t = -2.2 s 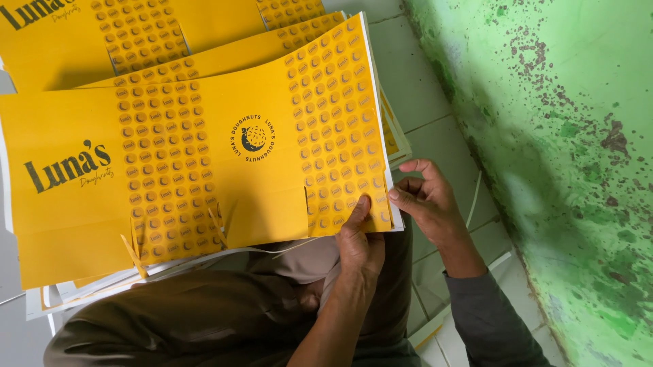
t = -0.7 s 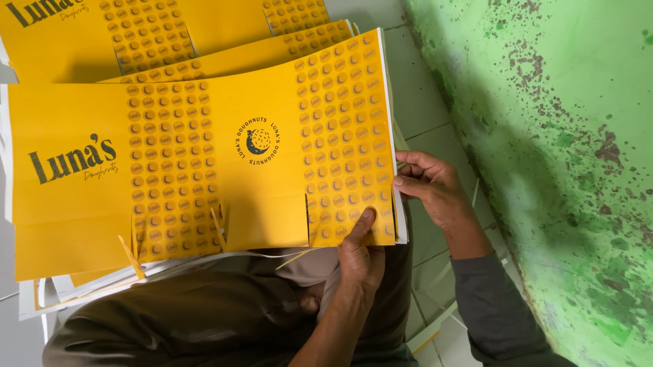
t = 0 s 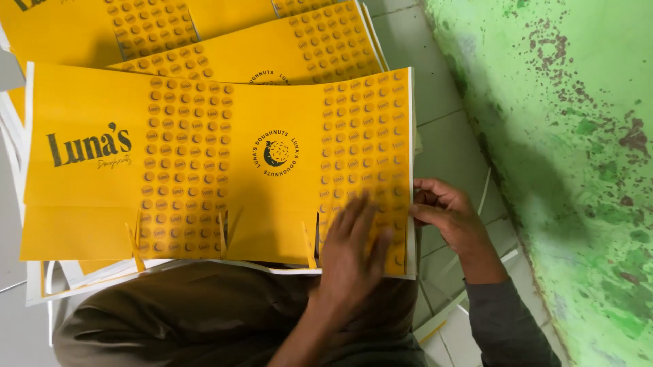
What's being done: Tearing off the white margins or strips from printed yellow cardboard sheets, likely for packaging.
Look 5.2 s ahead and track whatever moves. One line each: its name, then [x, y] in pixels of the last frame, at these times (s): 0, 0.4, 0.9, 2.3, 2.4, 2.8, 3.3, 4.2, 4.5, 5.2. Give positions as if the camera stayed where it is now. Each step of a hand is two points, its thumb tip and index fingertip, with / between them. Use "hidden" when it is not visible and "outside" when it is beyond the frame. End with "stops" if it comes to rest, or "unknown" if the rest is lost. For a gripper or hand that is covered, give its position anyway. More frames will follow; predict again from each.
yellow printed cardboard sheet: [222, 170] [225, 167] [227, 166] [231, 164] [231, 165] [233, 163] stops
left hand: [388, 230]/[376, 203] [394, 216]/[378, 183] stops
right hand: [408, 206]/[404, 185] [408, 210]/[407, 189] [408, 218]/[414, 190] [408, 210]/[413, 182] [408, 210]/[415, 183] [409, 211]/[417, 191] [409, 215]/[421, 196] [412, 212]/[423, 196] [411, 216]/[426, 200] [410, 219]/[418, 193]

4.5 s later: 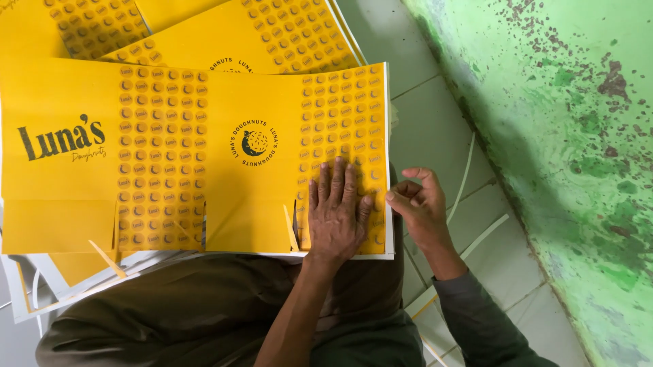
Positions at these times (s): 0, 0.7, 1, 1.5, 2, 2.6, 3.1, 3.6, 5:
long white margin strip: [390, 229] [390, 230] [394, 227] [377, 241] [371, 242] [387, 236] [395, 227] [398, 218] [397, 220]
left hand: [370, 197]/[351, 165] [370, 198]/[354, 165] [373, 194]/[354, 162] [372, 212]/[358, 165] [389, 234]/[352, 177] [378, 201]/[372, 168] [380, 189]/[373, 158] [378, 179]/[370, 151] [380, 180]/[372, 151]
right hand: [389, 193]/[403, 175] [389, 197]/[396, 169] [395, 184]/[407, 162] [375, 186]/[387, 152] [364, 197]/[387, 157] [388, 200]/[404, 165] [392, 180]/[407, 160] [393, 177]/[408, 161] [396, 176]/[411, 165]

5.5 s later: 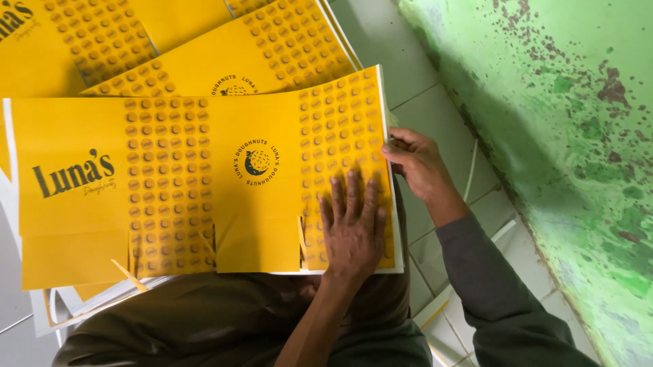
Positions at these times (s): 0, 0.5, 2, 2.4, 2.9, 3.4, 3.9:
yellow printed cardboard sheet: [207, 183] [203, 188] [207, 183] [207, 184] [207, 185] [197, 180] [144, 213]
long white margin strip: [397, 241] [393, 254] [391, 256] [392, 259] [390, 262] [389, 267] [378, 309]
left hand: [382, 210]/[376, 178] [379, 193]/[360, 158] [378, 191]/[363, 160] [378, 192]/[363, 161] [381, 189]/[363, 158] [363, 122]/[356, 98] [334, 185]/[312, 183]
right hand: [380, 144]/[384, 131] [385, 173]/[388, 146] [392, 175]/[397, 141] [394, 176]/[401, 141] [385, 127]/[388, 118] [376, 156]/[381, 139] [346, 153]/[357, 159]

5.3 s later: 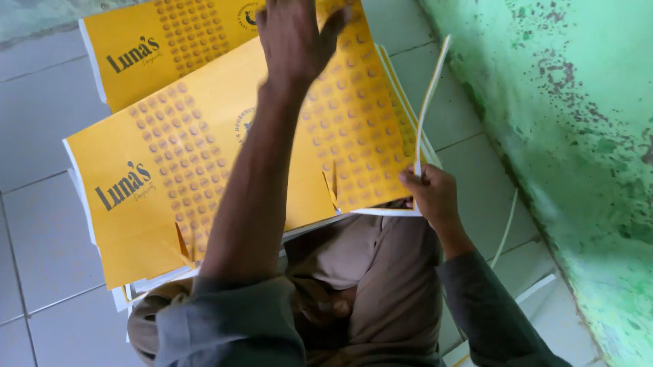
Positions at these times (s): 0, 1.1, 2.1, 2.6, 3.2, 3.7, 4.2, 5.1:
yellow printed cardboard sheet: hidden [246, 167] [245, 167] [245, 167] [245, 167] [251, 167] [258, 157] [267, 141]
long white margin strip: [417, 199] [425, 249] [183, 283] hidden hidden hidden hidden hidden
right hand: [404, 176]/[408, 182] [421, 209]/[407, 185] [348, 215]/[359, 184] [345, 175]/[355, 142] [401, 148]/[412, 127] [425, 163]/[440, 147] [405, 168]/[416, 158] [415, 145]/[428, 144]

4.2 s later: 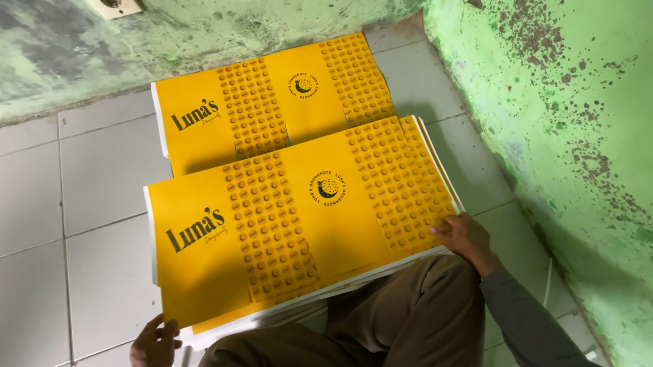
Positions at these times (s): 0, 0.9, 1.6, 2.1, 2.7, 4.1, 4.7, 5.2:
yellow printed cardboard sheet: [298, 216] [311, 205] [292, 153] [278, 116] [277, 105] [275, 111] stops
left hand: [171, 322]/[168, 314] [186, 306]/[186, 298] [164, 237]/[163, 230] [170, 194]/[165, 186] [178, 182]/[173, 179] [173, 219]/[170, 226] [173, 217]/[162, 226] [167, 213]/[149, 216]
right hand: [434, 232]/[443, 221] [446, 214]/[457, 212] [439, 152]/[443, 145] [411, 115]/[413, 111] [397, 105]/[401, 100] [378, 117]/[386, 107] [381, 118]/[386, 116] [379, 119]/[391, 111]

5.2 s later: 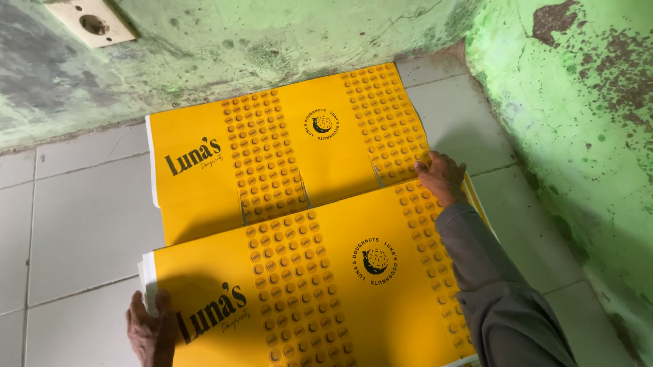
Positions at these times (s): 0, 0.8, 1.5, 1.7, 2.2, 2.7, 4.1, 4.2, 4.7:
left hand: [159, 291]/[136, 291] [168, 206]/[139, 215] [173, 205]/[147, 210] [174, 207]/[148, 210] [167, 218]/[155, 210] outside/[260, 327] outside/[277, 350] outside/[283, 353] outside/[284, 360]
right hand: [415, 162]/[428, 151] [417, 155]/[428, 155] [418, 149]/[432, 156] [419, 150]/[432, 157] [445, 150]/[459, 138] [481, 282]/[496, 272] [494, 292]/[516, 288] [497, 289]/[518, 289] [518, 289]/[517, 293]

